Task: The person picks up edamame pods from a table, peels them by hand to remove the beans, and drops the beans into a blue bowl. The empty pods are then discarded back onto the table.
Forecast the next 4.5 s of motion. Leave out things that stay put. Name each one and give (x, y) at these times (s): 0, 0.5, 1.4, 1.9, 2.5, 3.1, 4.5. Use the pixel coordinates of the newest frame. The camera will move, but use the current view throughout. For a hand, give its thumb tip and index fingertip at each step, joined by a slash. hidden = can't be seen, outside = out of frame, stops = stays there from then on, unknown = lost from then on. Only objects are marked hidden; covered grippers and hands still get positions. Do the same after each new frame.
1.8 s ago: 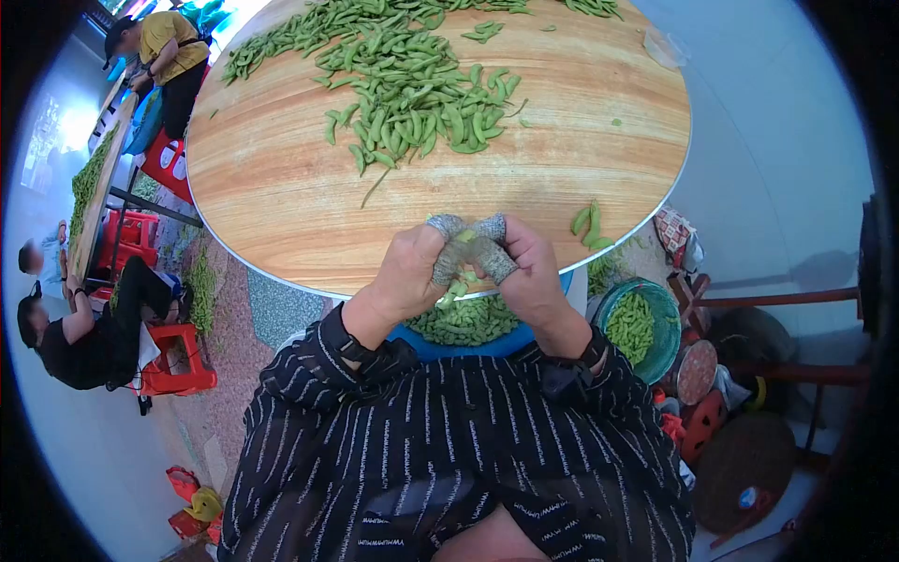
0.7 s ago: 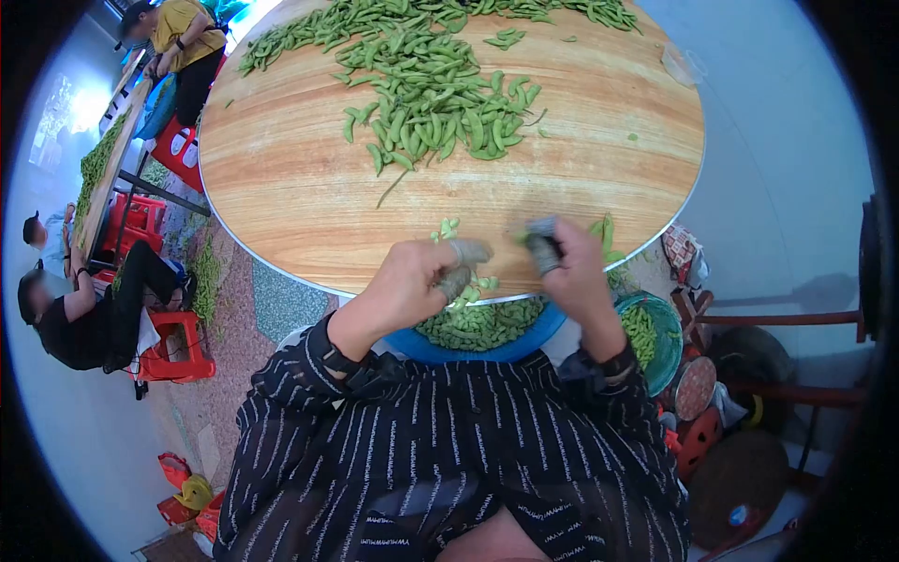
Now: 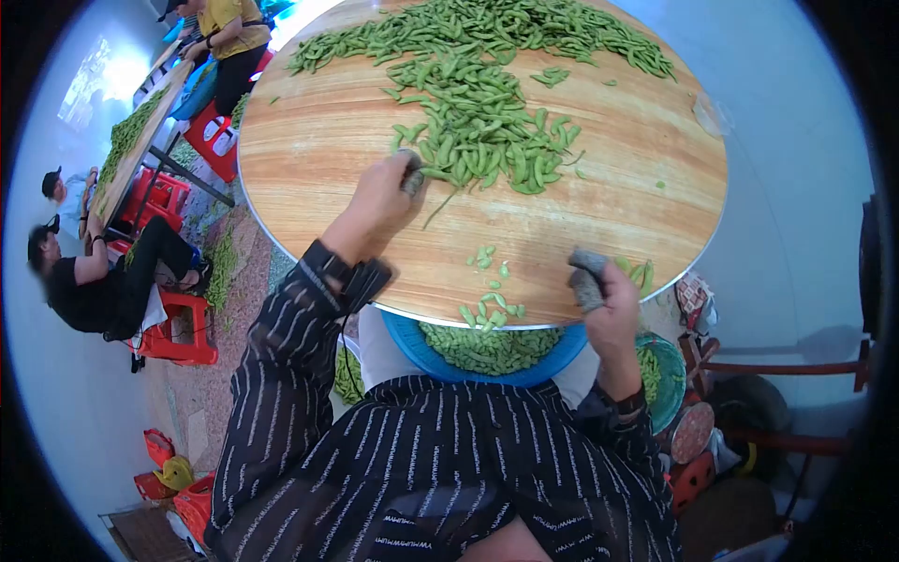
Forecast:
green edamame pod: (433, 173) (512, 261) (517, 264) (521, 265) (505, 266) (519, 253) (530, 266)
left hand: (417, 179)/(415, 170) (493, 279)/(491, 264) (495, 296)/(498, 273) (490, 256)/(504, 270) (501, 266)/(511, 264) (503, 263)/(507, 253) (519, 269)/(525, 257)
right hand: (577, 278)/(576, 256) (524, 267)/(516, 253) (521, 285)/(514, 269) (522, 285)/(519, 266) (519, 293)/(524, 282) (524, 278)/(520, 266) (538, 284)/(536, 271)

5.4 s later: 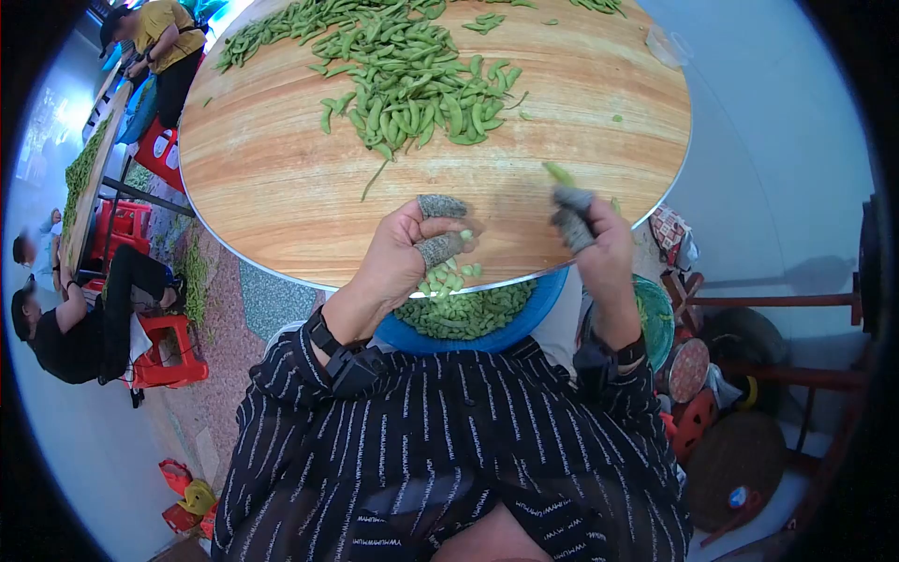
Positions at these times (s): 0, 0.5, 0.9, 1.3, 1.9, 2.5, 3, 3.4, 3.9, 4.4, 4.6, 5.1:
green edamame pod: (559, 174) (581, 162) stops
green edamame pod: hidden hidden hidden hidden hidden (426, 185) (452, 222) stops
left hand: (462, 244)/(460, 209) (461, 246)/(458, 220) (462, 254)/(459, 229) (458, 246)/(459, 223) (381, 173)/(379, 162) (424, 186)/(423, 188) (438, 223)/(437, 219) (437, 253)/(438, 219) (426, 208)/(447, 224) (448, 245)/(437, 228) (450, 228)/(444, 239) (443, 208)/(443, 216)
right hand: (569, 212)/(571, 190) (479, 256)/(473, 237) (479, 261)/(473, 247) (481, 258)/(476, 239) (599, 216)/(596, 196) (477, 216)/(464, 206) (466, 235)/(453, 228) (477, 236)/(462, 215) (463, 245)/(449, 219) (466, 236)/(456, 229) (453, 238)/(445, 226) (466, 242)/(453, 228)

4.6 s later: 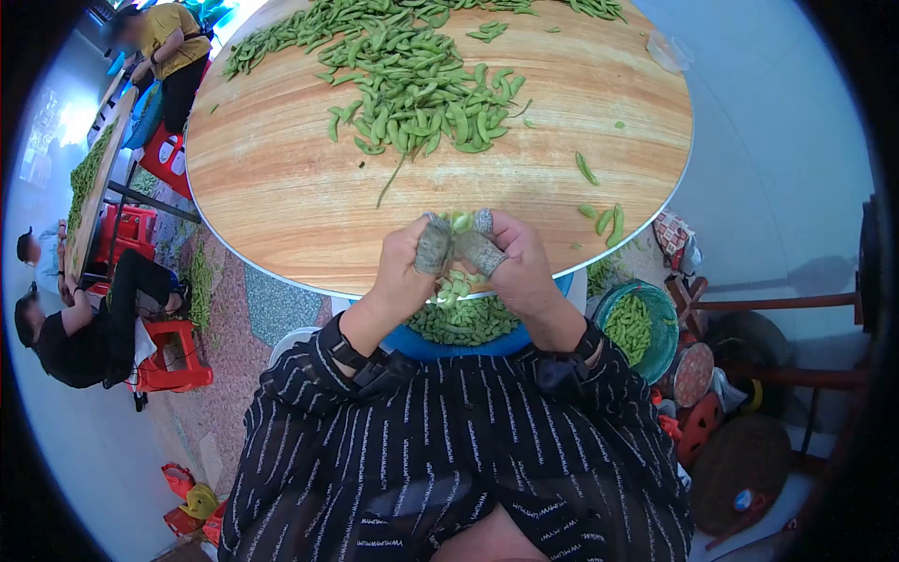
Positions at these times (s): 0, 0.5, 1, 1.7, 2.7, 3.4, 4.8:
green edamame pod: (461, 223) (460, 227) (446, 228) (565, 154) hidden hidden hidden
green edamame pod: (333, 128) (333, 128) (333, 128) (333, 128) (332, 121) (396, 196) (462, 232)
left hand: (457, 235)/(451, 245) (450, 215)/(450, 223) (443, 221)/(449, 219) (470, 261)/(475, 242) (335, 120)/(328, 110) (394, 179)/(396, 173) (452, 276)/(451, 237)
right hand: (460, 245)/(452, 232) (473, 248)/(460, 234) (460, 243)/(460, 230) (574, 166)/(568, 155) (480, 230)/(470, 205) (444, 236)/(432, 204) (469, 246)/(461, 228)

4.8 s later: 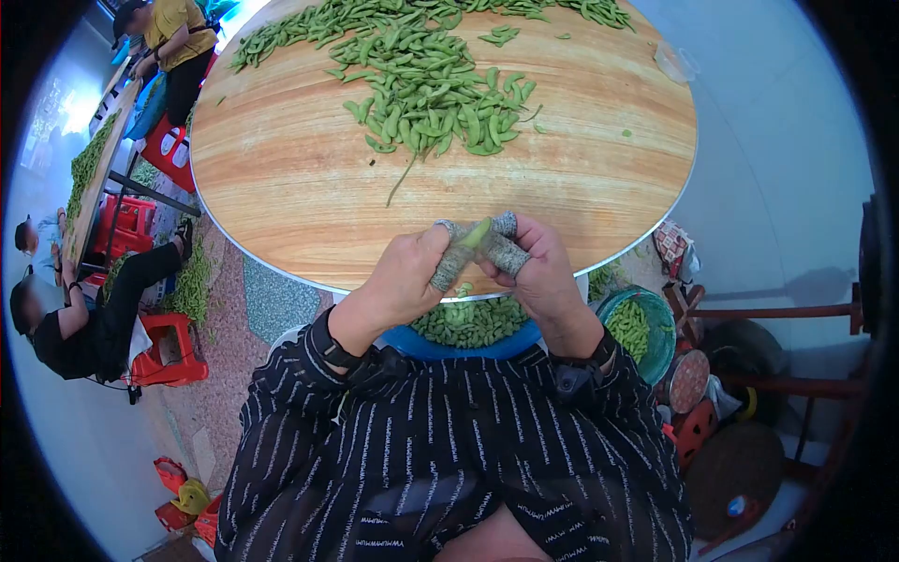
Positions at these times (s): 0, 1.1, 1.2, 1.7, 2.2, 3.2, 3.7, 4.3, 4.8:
green edamame pod: (478, 233) (459, 241) (456, 235) (505, 214) (622, 206) stops
green edamame pod: hidden hidden hidden hidden hidden hidden hidden (321, 155) (381, 162)
left hand: (464, 277)/(465, 238) (458, 246)/(455, 242) (444, 234)/(449, 234) (455, 269)/(465, 260) (379, 173)/(386, 164) (362, 122)/(359, 120) (341, 162)/(337, 157) (299, 145)/(295, 140) (374, 175)/(371, 167)
right hand: (483, 247)/(475, 229) (477, 256)/(475, 250) (476, 255)/(474, 249) (516, 227)/(510, 219) (637, 234)/(637, 216) (559, 231)/(559, 213) (520, 246)/(516, 227) (515, 255)/(510, 238) (496, 239)/(488, 215)

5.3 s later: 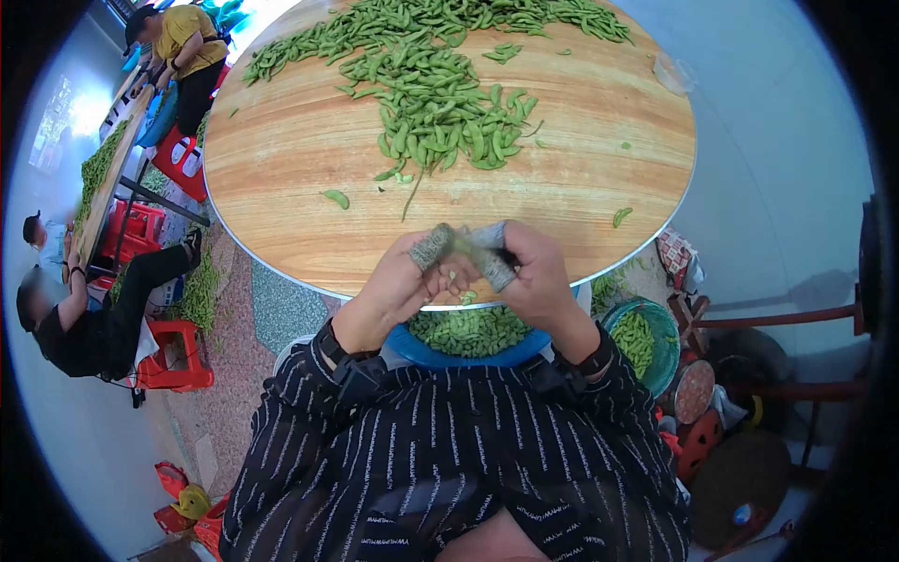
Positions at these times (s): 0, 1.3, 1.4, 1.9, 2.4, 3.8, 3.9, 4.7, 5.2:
green edamame pod: (461, 243) (481, 248) (481, 250) (478, 245) (487, 237) (472, 242) (469, 247) (487, 246) (587, 209)
left hand: (461, 247)/(469, 245) (465, 285)/(462, 258) (461, 285)/(458, 259) (469, 265)/(467, 268) (476, 255)/(472, 255) (455, 253)/(461, 241) (460, 250)/(466, 242) (463, 253)/(473, 248) (394, 235)/(394, 221)
right hand: (482, 255)/(477, 243) (498, 261)/(488, 259) (495, 263)/(486, 257) (484, 259)/(481, 250) (489, 250)/(481, 239) (486, 260)/(476, 253) (485, 263)/(476, 255) (503, 250)/(495, 244) (589, 235)/(588, 215)

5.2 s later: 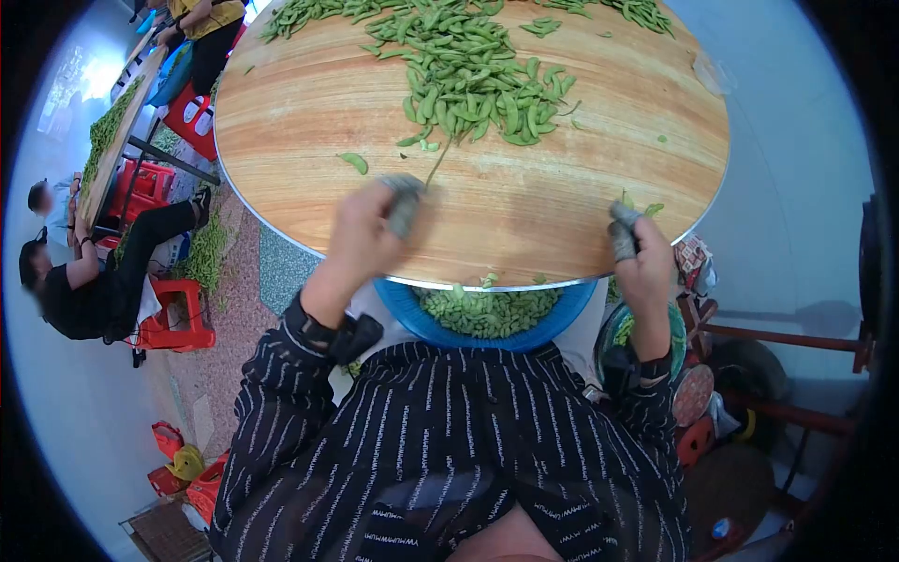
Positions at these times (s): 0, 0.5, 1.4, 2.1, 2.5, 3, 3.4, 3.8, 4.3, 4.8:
green edamame pod: (354, 162) (362, 157) (487, 245) (507, 234) (506, 236) (514, 231) (507, 239) (490, 229) (500, 228) (495, 234)
left hand: (417, 207)/(419, 192) (353, 163)/(343, 150) (482, 270)/(498, 206) (478, 265)/(477, 241) (481, 270)/(485, 242) (485, 229)/(495, 240) (494, 242)/(496, 241) (485, 232)/(495, 226) (488, 238)/(488, 235) (481, 237)/(485, 224)
right hand: (623, 228)/(624, 208) (526, 249)/(518, 224) (496, 252)/(495, 258) (524, 242)/(514, 250) (516, 252)/(510, 247) (522, 245)/(516, 235) (514, 259)/(516, 251) (508, 260)/(514, 249) (512, 246)/(507, 230) (510, 251)/(511, 240)

